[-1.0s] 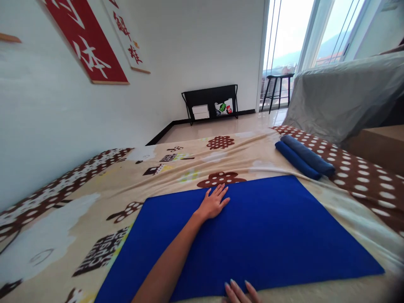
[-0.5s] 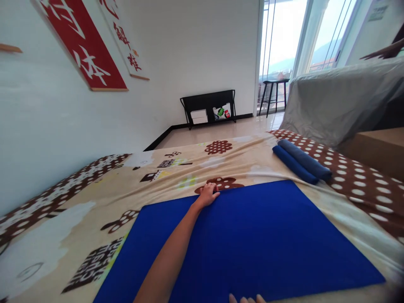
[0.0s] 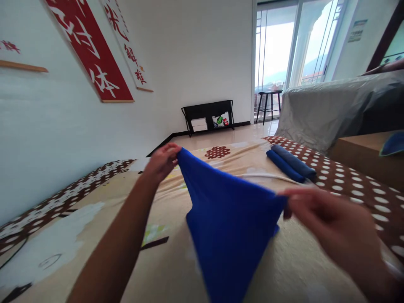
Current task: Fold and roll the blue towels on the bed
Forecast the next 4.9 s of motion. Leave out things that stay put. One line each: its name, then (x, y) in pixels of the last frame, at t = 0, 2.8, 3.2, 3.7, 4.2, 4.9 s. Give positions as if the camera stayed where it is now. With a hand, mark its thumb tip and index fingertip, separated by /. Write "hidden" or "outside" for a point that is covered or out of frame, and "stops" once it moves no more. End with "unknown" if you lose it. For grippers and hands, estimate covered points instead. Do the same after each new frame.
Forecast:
royal blue towel: (229, 221) (230, 233) (231, 231) (231, 229) (232, 231) (231, 228)
left hand: (183, 148)/(179, 149) (172, 240)/(174, 241) (200, 191)/(198, 189) (198, 191)/(197, 190) (196, 191)/(194, 190) (197, 188)/(196, 187)
right hand: (285, 199)/(279, 193) (284, 223)/(281, 220) (242, 183)/(244, 181) (242, 182)/(244, 180) (242, 181)/(243, 180) (241, 178)/(241, 178)

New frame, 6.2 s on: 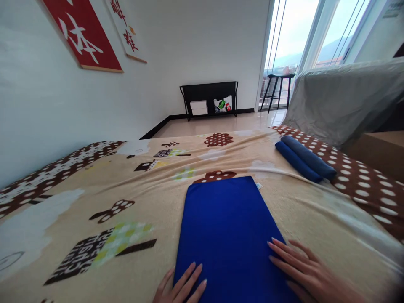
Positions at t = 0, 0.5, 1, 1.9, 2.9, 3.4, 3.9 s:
left hand: outside/(212, 278) (211, 293)/(226, 270) unknown
right hand: (284, 281)/(266, 258) (264, 291)/(247, 268) (288, 275)/(273, 246) (243, 187)/(243, 175) (317, 300)/(299, 291) (307, 276)/(297, 265) (295, 279)/(293, 269)

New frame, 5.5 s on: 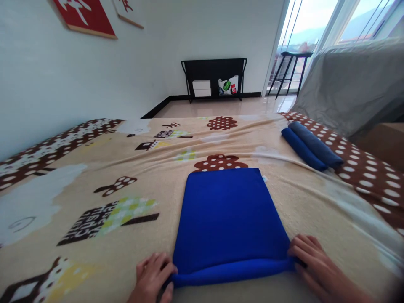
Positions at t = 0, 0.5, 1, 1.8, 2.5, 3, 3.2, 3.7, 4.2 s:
royal blue towel: (230, 224) (229, 219) (228, 217) (228, 218) (228, 208) (227, 206) (227, 204) (226, 208) (227, 209)
right hand: (298, 265)/(286, 253) (276, 270)/(260, 252) (271, 261)/(265, 233) (296, 265)/(279, 252) (259, 241)/(253, 217) (254, 228)/(246, 207) (247, 226)/(238, 206) (246, 207)/(236, 193) (240, 186)/(234, 174)

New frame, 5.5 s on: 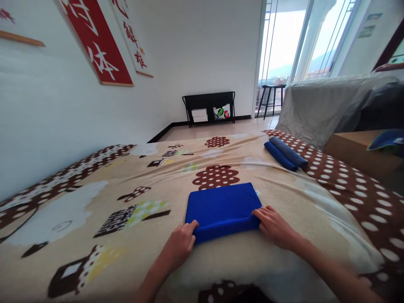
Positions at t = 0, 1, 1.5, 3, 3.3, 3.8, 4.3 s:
royal blue towel: (224, 212) (225, 210) (226, 213) (222, 199) (223, 200) (222, 197) (223, 205)
left hand: (190, 231)/(199, 227) (208, 228)/(210, 212) (203, 206)/(206, 191) (218, 212)/(220, 198) (203, 202)/(204, 192) (191, 213)/(200, 204) (205, 213)/(213, 201)
right hand: (261, 219)/(253, 218) (247, 224)/(245, 209) (250, 202)/(243, 190) (228, 212)/(226, 200) (244, 196)/(242, 187) (253, 203)/(243, 198) (245, 210)/(233, 201)

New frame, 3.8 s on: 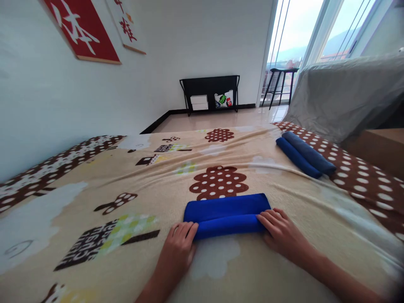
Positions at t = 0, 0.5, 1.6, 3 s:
royal blue towel: (228, 217) (230, 232) (229, 219) (229, 211)
left hand: (186, 241)/(198, 226) (205, 244)/(215, 225) (208, 234)/(216, 211) (195, 223)/(203, 207)
right hand: (269, 228)/(256, 219) (261, 242)/(244, 226) (254, 227)/(245, 205) (269, 217)/(264, 205)

